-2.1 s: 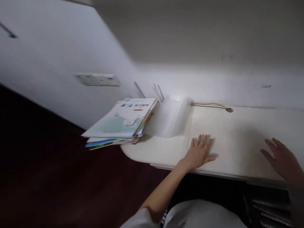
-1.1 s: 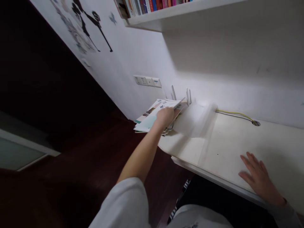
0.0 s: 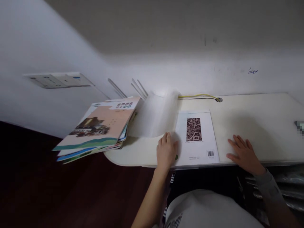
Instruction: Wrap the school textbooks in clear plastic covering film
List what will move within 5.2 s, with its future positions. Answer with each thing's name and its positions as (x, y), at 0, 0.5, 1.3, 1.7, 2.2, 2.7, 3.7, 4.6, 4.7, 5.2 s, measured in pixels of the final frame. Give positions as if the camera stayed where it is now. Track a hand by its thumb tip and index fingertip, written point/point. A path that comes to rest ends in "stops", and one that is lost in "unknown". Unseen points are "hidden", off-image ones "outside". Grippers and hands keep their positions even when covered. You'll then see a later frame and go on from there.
white and green calligraphy textbook: (195, 137) (196, 138) (203, 137) (205, 137) (207, 137) (208, 136) (212, 136) (213, 137) stops
clear plastic book cover: (218, 136) (218, 136) (218, 136) (228, 136) (231, 136) (235, 136) (235, 136) (238, 133) stops
left hand: (176, 142)/(171, 134) (178, 146)/(173, 140) (233, 162)/(230, 142) (235, 161)/(231, 145) (241, 159)/(235, 143) (243, 156)/(239, 142) (238, 151)/(240, 142) (233, 128)/(230, 118) (233, 128)/(230, 118) (237, 132)/(230, 120)
right hand: (228, 154)/(228, 140) (229, 154)/(229, 141) (238, 149)/(239, 139) (241, 148)/(241, 138) (247, 145)/(245, 139) (251, 142)/(247, 138) (243, 144)/(246, 137) (244, 144)/(245, 137) (243, 143)/(244, 136) (242, 143)/(242, 134)

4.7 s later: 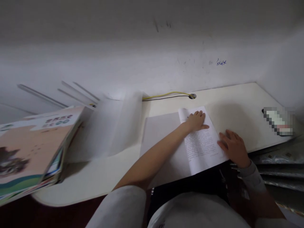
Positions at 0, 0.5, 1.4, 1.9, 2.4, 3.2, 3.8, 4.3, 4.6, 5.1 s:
white and green calligraphy textbook: (185, 143) (185, 143) (187, 139) (188, 139) (190, 138) (191, 136) (192, 135) (196, 135) stops
clear plastic book cover: (208, 138) (208, 138) (209, 136) (209, 136) (209, 134) (211, 133) stops
left hand: (209, 127)/(206, 116) (212, 132)/(205, 119) (217, 143)/(212, 128) (218, 147)/(212, 130) (220, 149)/(215, 130) (219, 147)/(214, 129) unknown
right hand: (219, 142)/(219, 134) (218, 141)/(218, 132) (219, 141)/(217, 133) (219, 141)/(217, 133) (220, 142)/(217, 134) (225, 142)/(223, 132) stops

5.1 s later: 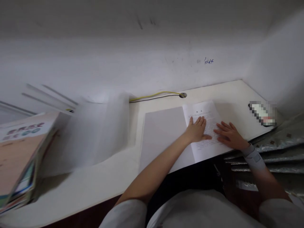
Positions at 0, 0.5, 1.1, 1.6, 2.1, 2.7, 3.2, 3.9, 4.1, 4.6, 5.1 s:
white and green calligraphy textbook: (188, 134) (188, 134) (188, 135) (191, 133) (192, 135) (191, 134) (194, 133) (193, 136) (192, 135) (193, 132) (194, 132)
clear plastic book cover: (205, 130) (205, 130) (204, 131) (203, 130) (192, 135) (191, 134) (194, 133) (193, 135) (192, 134) (191, 133) (189, 135)
left hand: (212, 137)/(206, 121) (213, 137)/(208, 121) (212, 140)/(207, 122) (216, 137)/(210, 119) (167, 135)/(157, 123) (157, 140)/(147, 129) (157, 141)/(149, 129) (150, 130)/(145, 123) (157, 138)/(158, 133) (208, 120)/(210, 114) (147, 133)/(147, 131)
right hand: (219, 138)/(214, 131) (217, 132)/(212, 123) (214, 132)/(209, 123) (212, 128)/(208, 118) (211, 128)/(209, 118) (205, 138)/(200, 129) (208, 137)/(203, 127) (197, 151)/(192, 142) (197, 151)/(191, 142) (235, 112)/(218, 112) (220, 132)/(217, 120)

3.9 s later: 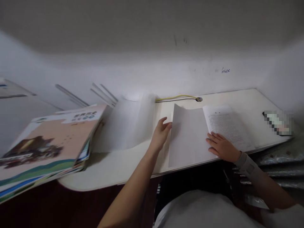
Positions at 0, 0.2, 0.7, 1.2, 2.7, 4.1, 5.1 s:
white and green calligraphy textbook: (207, 134) (207, 133) (209, 130) (210, 131) (222, 130) (213, 130) (213, 132)
clear plastic book cover: (207, 134) (206, 133) (207, 131) (204, 133) (206, 133) (202, 134) (200, 134)
left hand: (173, 124)/(167, 119) (179, 131)/(178, 128) (225, 119)/(226, 115) (170, 127)/(169, 126) unknown
right hand: (210, 149)/(206, 141) (210, 148)/(205, 140) (249, 115)/(233, 114) (233, 133)/(231, 122) (235, 126)/(235, 124) (197, 137)/(193, 125) (191, 142)/(191, 128)

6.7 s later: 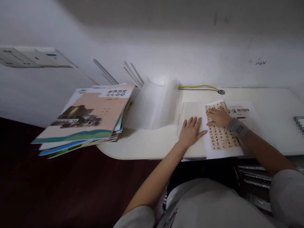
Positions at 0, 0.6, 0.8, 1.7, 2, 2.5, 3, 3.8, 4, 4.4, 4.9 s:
clear plastic book cover: (218, 129) (219, 129) (220, 129) (219, 129) (221, 129) (221, 130) (222, 130) (224, 129) stops
left hand: (206, 132)/(200, 119) (195, 124)/(198, 121) (196, 124)/(199, 121) (207, 135)/(207, 131) (212, 143)/(213, 139) (215, 144)/(208, 142) (217, 145)/(210, 142) (223, 157)/(219, 139) (220, 153)/(216, 138) (219, 144)/(214, 132) (213, 144)/(209, 130)
right hand: (207, 123)/(206, 112) (211, 127)/(208, 115) (212, 128)/(207, 116) (212, 151)/(208, 133) (211, 151)/(208, 132) (205, 152)/(206, 136) (217, 144)/(214, 128) (225, 125)/(223, 112) (224, 125)/(223, 112) (224, 126)/(221, 114) (221, 130)/(219, 116)

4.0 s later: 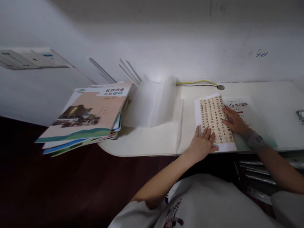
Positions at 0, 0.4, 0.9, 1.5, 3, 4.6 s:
white and green calligraphy textbook: (228, 124) (226, 124) (225, 124) (227, 124) (226, 125) (246, 135)
clear plastic book cover: (222, 125) (223, 125) (223, 125) (225, 125) (225, 126) (248, 136)
left hand: (219, 150)/(215, 135) (218, 140)/(213, 129) (212, 140)/(208, 126) (221, 139)/(218, 125) (216, 133)/(211, 120) (244, 104)/(244, 90)
right hand: (223, 121)/(222, 108) (223, 122)/(220, 110) (220, 126)/(218, 112) (223, 126)/(221, 113) (221, 131)/(218, 116) unknown

